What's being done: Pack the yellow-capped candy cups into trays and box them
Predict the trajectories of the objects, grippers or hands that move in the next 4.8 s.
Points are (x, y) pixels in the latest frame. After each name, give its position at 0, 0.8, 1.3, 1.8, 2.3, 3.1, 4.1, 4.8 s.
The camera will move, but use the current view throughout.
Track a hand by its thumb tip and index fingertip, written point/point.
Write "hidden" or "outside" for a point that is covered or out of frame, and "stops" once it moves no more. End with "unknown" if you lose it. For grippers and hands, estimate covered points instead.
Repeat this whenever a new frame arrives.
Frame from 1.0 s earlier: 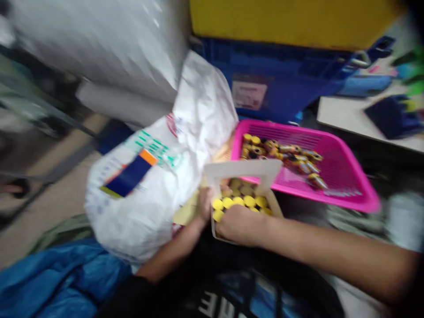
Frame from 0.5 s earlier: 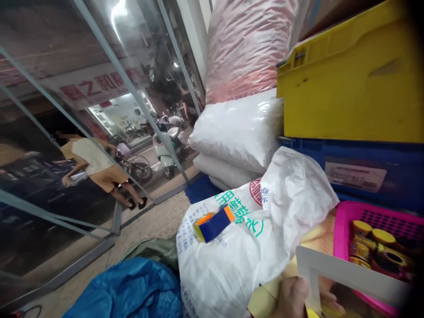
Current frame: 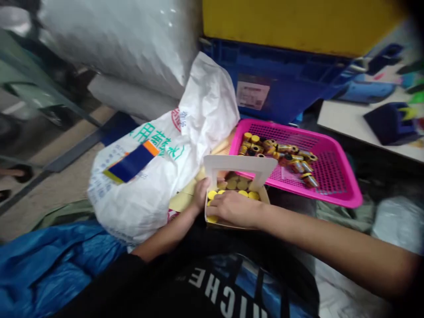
white cardboard box: (237, 192) (237, 200) (239, 197) (238, 194) (234, 201) (232, 198) (235, 198) (235, 200)
yellow-capped candy cup: hidden (256, 153) (281, 196) (226, 216) stops
yellow-capped candy cup: hidden hidden hidden hidden (269, 146) (237, 218) stops
yellow-capped candy cup: hidden hidden hidden hidden hidden hidden (263, 210) (254, 215)
right hand: (216, 217)/(212, 220) (254, 166)/(255, 157) (288, 197)/(275, 190) (229, 221)/(213, 214) (269, 150)/(270, 144) (254, 218)/(243, 212) (279, 221)/(261, 213) (277, 158)/(269, 157)

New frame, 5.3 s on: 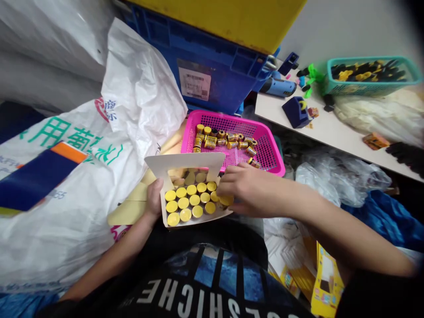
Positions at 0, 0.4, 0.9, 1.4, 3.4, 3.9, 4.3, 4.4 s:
yellow-capped candy cup: (226, 201) (223, 200) (220, 199) stops
yellow-capped candy cup: (254, 163) (254, 163) (254, 163) (250, 157) (264, 200) (190, 190) (164, 187) (164, 187)
right hand: (231, 205)/(226, 201) (220, 209)/(219, 205) (215, 208)/(223, 206) (251, 162)/(246, 152) (260, 209)/(257, 190) (164, 193)/(159, 188) (166, 190)/(162, 182) unknown

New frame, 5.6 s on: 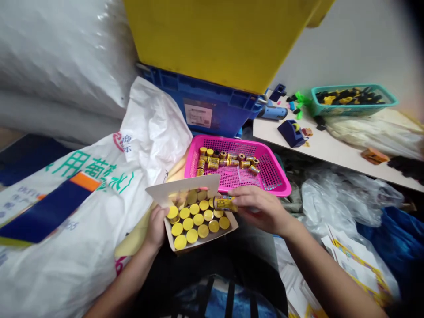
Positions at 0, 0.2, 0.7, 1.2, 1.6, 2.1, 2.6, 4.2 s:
yellow-capped candy cup: (225, 204) (204, 207) (192, 207) (181, 207) stops
yellow-capped candy cup: hidden hidden hidden hidden (237, 158) (214, 181) (192, 203) (192, 203)
right hand: (239, 208)/(231, 206) (214, 208)/(203, 207) (183, 212)/(178, 211) (227, 166)/(223, 160) (235, 165)/(231, 154) (194, 207)/(190, 208) (234, 162)/(228, 158) (226, 156)/(226, 152)

